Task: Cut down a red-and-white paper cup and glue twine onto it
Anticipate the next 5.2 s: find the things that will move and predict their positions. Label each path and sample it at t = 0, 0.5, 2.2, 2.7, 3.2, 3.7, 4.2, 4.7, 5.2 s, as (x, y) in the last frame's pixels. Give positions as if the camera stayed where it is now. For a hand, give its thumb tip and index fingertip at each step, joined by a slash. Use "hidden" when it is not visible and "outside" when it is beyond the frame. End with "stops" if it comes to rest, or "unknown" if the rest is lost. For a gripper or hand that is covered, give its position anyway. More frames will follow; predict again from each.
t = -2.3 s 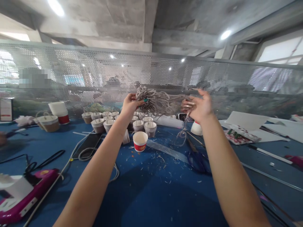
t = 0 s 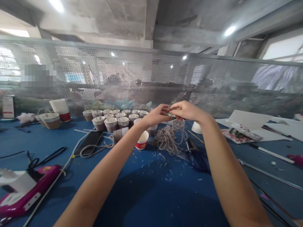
tangled grey twine bundle: (168, 138) (168, 138) (173, 128) (174, 130) (175, 127) (173, 103) (174, 104) (162, 113) (183, 132)
left hand: (170, 119)/(170, 110) (162, 110)/(164, 109) (148, 90)/(151, 109) (153, 91)/(154, 105) (161, 118)/(150, 125) (148, 92)/(142, 86) (141, 81)/(149, 86) (139, 82)/(144, 82) (157, 92)/(156, 83)
right hand: (168, 113)/(167, 114) (166, 118)/(167, 110) (167, 120)/(172, 115) (167, 121)/(171, 117) (171, 122)/(175, 118) (169, 112)/(173, 105) (166, 113)/(172, 105) (167, 117)/(172, 108) (185, 110)/(188, 113)

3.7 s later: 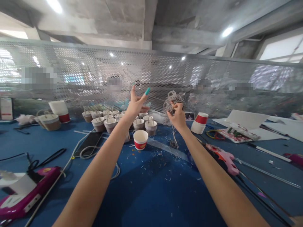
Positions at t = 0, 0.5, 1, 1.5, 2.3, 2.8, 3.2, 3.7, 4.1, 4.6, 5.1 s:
tangled grey twine bundle: (172, 103) (173, 105) (161, 113) (182, 132) (181, 144) (169, 145) (168, 139) (169, 133) (169, 130) (172, 126) (185, 111)
left hand: (147, 93)/(141, 87) (140, 82)/(148, 87) (138, 83)/(143, 84) (156, 93)/(155, 84) (181, 126)/(180, 115) (169, 111)/(172, 115) (166, 105)/(168, 108) (146, 84)/(149, 88) (118, 58)/(120, 66) (130, 59)/(138, 64) (133, 106)/(138, 99)
right hand: (168, 112)/(172, 106) (165, 113)/(171, 105) (166, 117)/(171, 108) (184, 111)/(187, 114) (169, 92)/(172, 110) (183, 126)/(180, 117) (158, 131)/(157, 132) (162, 131)/(161, 130) (164, 128)/(164, 123) (169, 118)/(169, 116) (183, 106)/(188, 102)

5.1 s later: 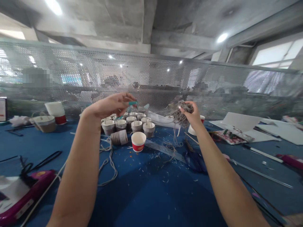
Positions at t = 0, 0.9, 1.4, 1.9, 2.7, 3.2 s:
tangled grey twine bundle: (182, 113) (165, 108) (166, 111) (162, 115) (171, 128) (173, 117)
left hand: (132, 108)/(137, 101) (163, 115)/(157, 111) (154, 107)/(153, 113) (143, 85)/(150, 93) unknown
right hand: (181, 108)/(185, 104) (166, 106)/(167, 103) (165, 111)/(164, 106) (161, 115)/(160, 110) (168, 128)/(168, 124) (171, 115)/(170, 110)

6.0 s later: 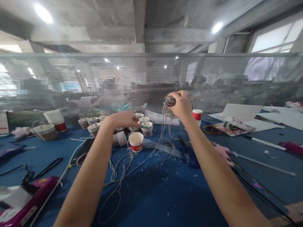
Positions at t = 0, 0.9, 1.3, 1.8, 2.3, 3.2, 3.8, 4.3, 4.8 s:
tangled grey twine bundle: (169, 103) (162, 113) (167, 115) (167, 120) (168, 103) (160, 106) (163, 124) (155, 136) (155, 136)
large blue-handled scissors: (189, 153) (189, 153) (189, 153) (189, 153) (189, 153) (189, 153) (189, 153) (189, 153) (206, 148)
long strand of grey twine: hidden (123, 174) (126, 175) (140, 175) (120, 166) (120, 177) stops
right hand: (168, 104)/(168, 98) (158, 112)/(158, 108) (164, 117)/(163, 113) (162, 121)/(162, 117) (166, 108)/(165, 100) (163, 108)/(161, 100) (162, 124)/(164, 118) (186, 147)/(189, 144) (200, 143)/(207, 150)

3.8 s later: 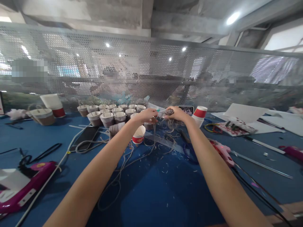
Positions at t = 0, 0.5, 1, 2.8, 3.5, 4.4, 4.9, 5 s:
tangled grey twine bundle: (169, 117) (162, 131) stops
large blue-handled scissors: (189, 149) (189, 149) (209, 145) hidden (176, 127) (180, 128) (186, 128) (189, 127)
left hand: (159, 115)/(158, 117) (160, 116)/(160, 118) (160, 111)/(160, 115) (160, 113)/(162, 117) (162, 115)/(159, 117) (160, 129)/(159, 130) (159, 128)/(158, 130) (160, 125)/(157, 126)
right hand: (165, 118)/(167, 112) (188, 143)/(191, 140) (203, 140)/(209, 148) unknown

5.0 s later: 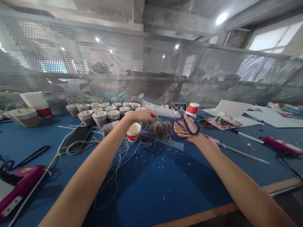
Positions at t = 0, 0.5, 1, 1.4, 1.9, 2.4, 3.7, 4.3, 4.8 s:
tangled grey twine bundle: (162, 130) (162, 130) (162, 130) (161, 128) (164, 102) (158, 82) (149, 113) stops
large blue-handled scissors: (183, 123) (193, 138) (187, 165) stops
long strand of grey twine: (116, 164) (115, 161) (112, 159) (112, 159) (113, 157) (112, 155) (111, 156) (110, 158) (111, 159)
left hand: (155, 122)/(152, 123) (143, 88)/(140, 95) (129, 82)/(127, 89) (132, 86)/(128, 93) (129, 85)/(126, 92) (127, 84)/(125, 92) (133, 88)/(129, 96) (137, 94)/(133, 101) (144, 121)/(143, 126)
right hand: (182, 112)/(180, 127) (186, 132)/(192, 140) (174, 151)/(183, 152) (164, 134)/(155, 123) (166, 104)/(166, 95) (161, 88)/(163, 79) (159, 129)/(166, 135) (167, 119)/(168, 116) unknown

